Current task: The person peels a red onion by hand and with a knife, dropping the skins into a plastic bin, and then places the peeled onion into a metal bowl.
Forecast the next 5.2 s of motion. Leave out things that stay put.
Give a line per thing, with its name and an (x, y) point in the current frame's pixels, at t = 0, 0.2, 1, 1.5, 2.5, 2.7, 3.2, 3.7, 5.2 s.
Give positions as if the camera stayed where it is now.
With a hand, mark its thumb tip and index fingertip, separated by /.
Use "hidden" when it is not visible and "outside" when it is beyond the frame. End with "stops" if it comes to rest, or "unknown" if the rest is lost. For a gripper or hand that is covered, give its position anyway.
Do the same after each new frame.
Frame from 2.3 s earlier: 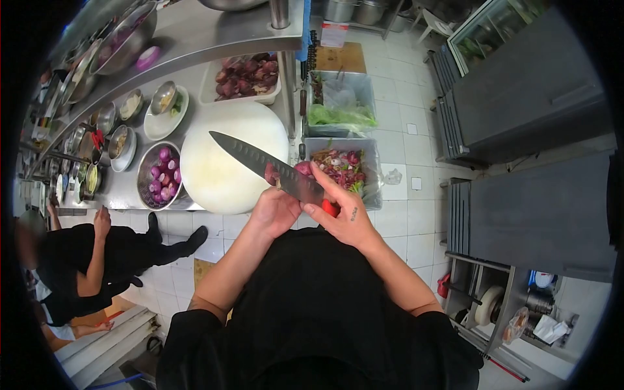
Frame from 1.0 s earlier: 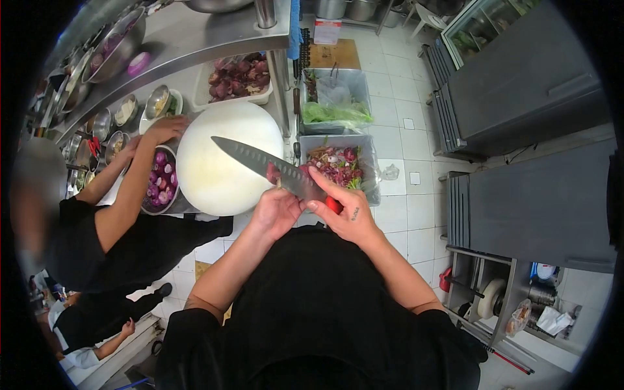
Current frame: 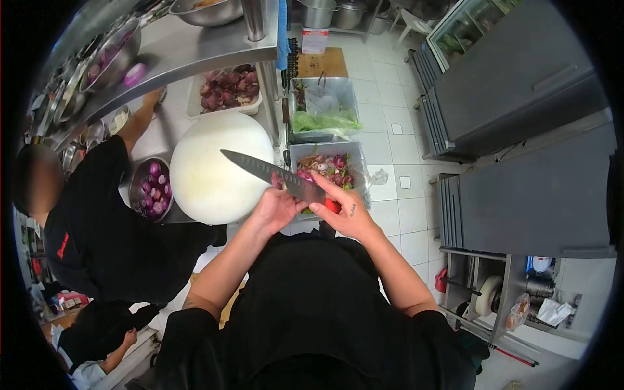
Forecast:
red-handled chef's knife: (281, 178) (295, 170) (292, 164) (328, 172) (337, 152) (329, 165) (296, 159) (346, 151) (289, 169)
left hand: (292, 184)/(304, 175) (290, 179)/(307, 178) (299, 179)/(306, 162) (295, 179)/(301, 161) (287, 169)/(302, 153) (294, 165)/(300, 152) (299, 173)/(303, 158) (294, 171)/(301, 151) (306, 184)/(301, 155)
right hand: (313, 208)/(315, 172) (318, 194)/(319, 165) (312, 199)/(320, 165) (331, 174)/(326, 159) (343, 174)/(339, 158) (327, 185)/(336, 158) (317, 192)/(318, 166) (348, 165)/(343, 155) (316, 198)/(318, 167)

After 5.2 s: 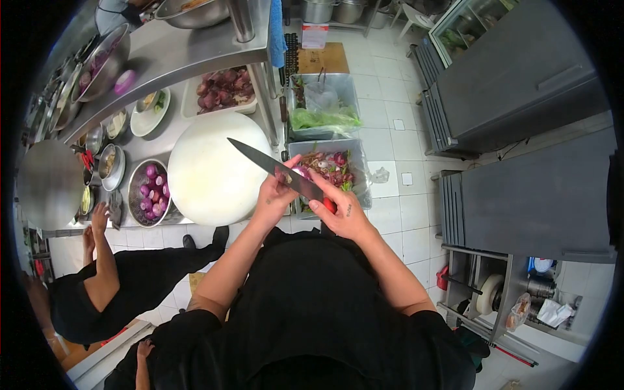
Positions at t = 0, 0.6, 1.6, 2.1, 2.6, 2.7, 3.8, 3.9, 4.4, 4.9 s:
red-handled chef's knife: (284, 175) (341, 170) (370, 178) (346, 182) (364, 195) (357, 199) (347, 167) (343, 158) (286, 179) (298, 190)
small red onion: (298, 175) (222, 172) hidden hidden hidden hidden hidden hidden hidden hidden
red onion: hidden hidden hidden hidden hidden hidden (311, 178) (311, 178) (284, 187) (288, 195)
left hand: (302, 189)/(297, 158) (206, 175)/(223, 165) (226, 229)/(222, 223) (334, 187)/(339, 176) (220, 106)/(223, 101) (214, 101)/(214, 93) (308, 174)/(313, 165) (317, 180)/(314, 164) (297, 189)/(294, 175) (307, 199)/(301, 187)
right hand: (312, 204)/(314, 171) (346, 183)/(351, 170) (379, 204)/(387, 189) (364, 211)/(368, 202) (363, 227)/(374, 220) (357, 232)/(369, 223) (359, 192)/(361, 183) (353, 193)/(355, 184) (318, 208)/(321, 197) (331, 212)/(334, 206)

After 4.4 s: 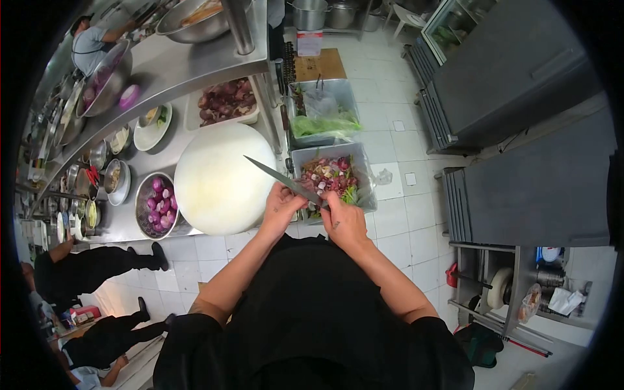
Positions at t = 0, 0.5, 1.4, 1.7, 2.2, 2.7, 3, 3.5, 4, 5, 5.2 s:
red-handled chef's knife: (292, 185) (304, 195) (286, 188) (289, 187) (305, 180) (315, 161) (291, 181) (293, 187) (347, 181) (396, 223) (401, 233)
red onion: (291, 193) (295, 201) (296, 190) (292, 192) (304, 187) (304, 185) (295, 183) (295, 188) (328, 190) hidden hidden
left hand: (303, 194)/(299, 181) (313, 203)/(306, 192) (298, 193)/(299, 181) (292, 193)/(292, 182) (293, 186)/(297, 177) (290, 181)/(301, 174) (302, 188)/(298, 170) (301, 195)/(299, 183) (315, 205)/(311, 196) (327, 208)/(327, 207) (332, 208)/(327, 210)
right hand: (324, 211)/(327, 201) (337, 214)/(340, 208) (324, 209)/(326, 195) (325, 207)/(327, 194) (321, 206)/(329, 181) (334, 190)/(344, 165) (328, 202)/(332, 186) (329, 207)/(333, 200) (360, 211)/(364, 206) (401, 241)/(407, 233) (404, 252)/(410, 246)

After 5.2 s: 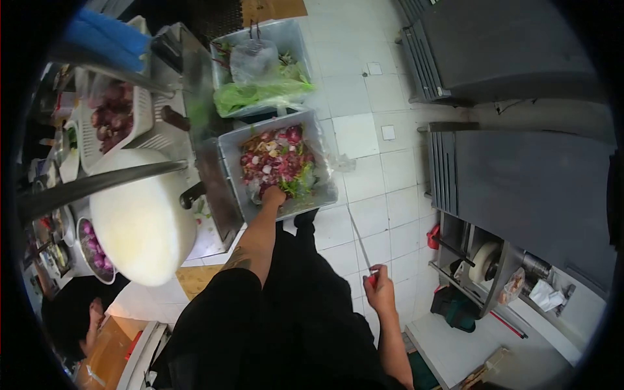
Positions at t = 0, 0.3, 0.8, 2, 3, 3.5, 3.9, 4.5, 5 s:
red-handled chef's knife: (364, 252) (369, 258) (372, 254) (280, 226) (211, 260) (193, 289) (189, 296) (148, 305) (158, 300)
red onion: hidden hidden hidden (249, 242) (183, 229) (176, 276) (166, 277) (183, 274) (178, 296)
left hand: (283, 195)/(279, 196) (286, 190)/(270, 189) (290, 189)/(269, 190) (216, 233)/(215, 210) (158, 235)/(191, 211) (176, 297)/(173, 251) (167, 302)/(160, 245) (175, 288)/(186, 265) (163, 298)/(179, 280)
right hand: (365, 278)/(374, 270) (371, 287)/(380, 279) (374, 285)/(383, 275) (254, 259)/(283, 221) (241, 302)/(249, 298) (235, 328)/(247, 328) (235, 338)/(232, 323) (206, 337)/(187, 304) (208, 334)/(189, 300)

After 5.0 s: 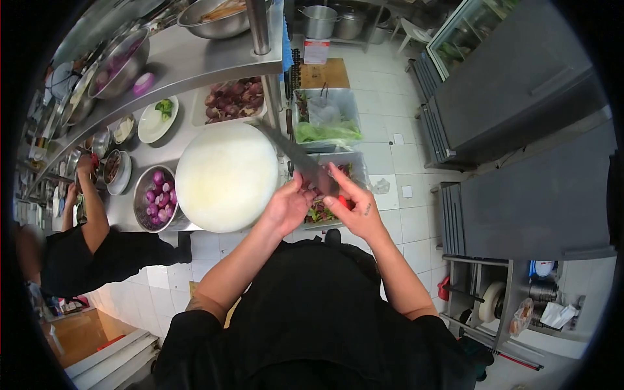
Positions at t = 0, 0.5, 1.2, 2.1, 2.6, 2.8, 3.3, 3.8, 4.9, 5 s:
red-handled chef's knife: (307, 166) (291, 174) (308, 155) (290, 171) (344, 152) (317, 161) (302, 164) (304, 152) (333, 154) (336, 153)
red onion: (309, 179) (310, 174) (314, 171) (310, 172) (308, 165) (304, 163) (310, 167) (308, 172) (305, 165) (306, 161)
left hand: (299, 176)/(314, 170) (302, 181)/(314, 173) (302, 164)/(319, 163) (298, 176)/(310, 170) (297, 164)/(313, 157) (301, 164)/(310, 153) (303, 174)/(307, 163) (305, 176)/(306, 162) (299, 170)/(305, 151) (296, 164)/(307, 148)
right hand: (325, 202)/(333, 165) (318, 209)/(322, 170) (325, 190)/(326, 167) (319, 204)/(323, 164) (347, 169)/(344, 155) (325, 187)/(334, 159) (317, 195)/(322, 165) (321, 189)/(321, 165) (342, 170)/(333, 159) (345, 169)/(335, 157)

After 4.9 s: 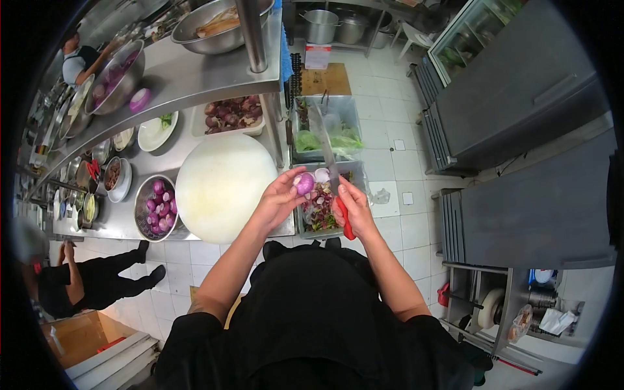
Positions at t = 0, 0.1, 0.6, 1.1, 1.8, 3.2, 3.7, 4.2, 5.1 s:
red-handled chef's knife: (332, 171) (335, 170) (358, 174) (302, 182) (337, 188) (359, 199) (344, 206) (351, 239) (353, 190)
red onion: (304, 182) (305, 178) (298, 182) (300, 191) (305, 187) (160, 212) hidden hidden hidden
left hand: (298, 188)/(304, 167) (295, 182)/(307, 165) (302, 182)/(305, 169) (311, 198)/(306, 176) (302, 192)/(307, 174) (168, 213)/(161, 209) (201, 150)/(196, 139) (218, 109)/(216, 99) (196, 124)/(207, 119)
right hand: (341, 188)/(332, 175) (344, 187)/(334, 174) (358, 191)/(354, 177) (320, 213)/(320, 186) (339, 198)/(342, 181) (366, 212)/(361, 208) (349, 232)/(362, 209) (337, 265)/(355, 249) (359, 224)/(363, 209)

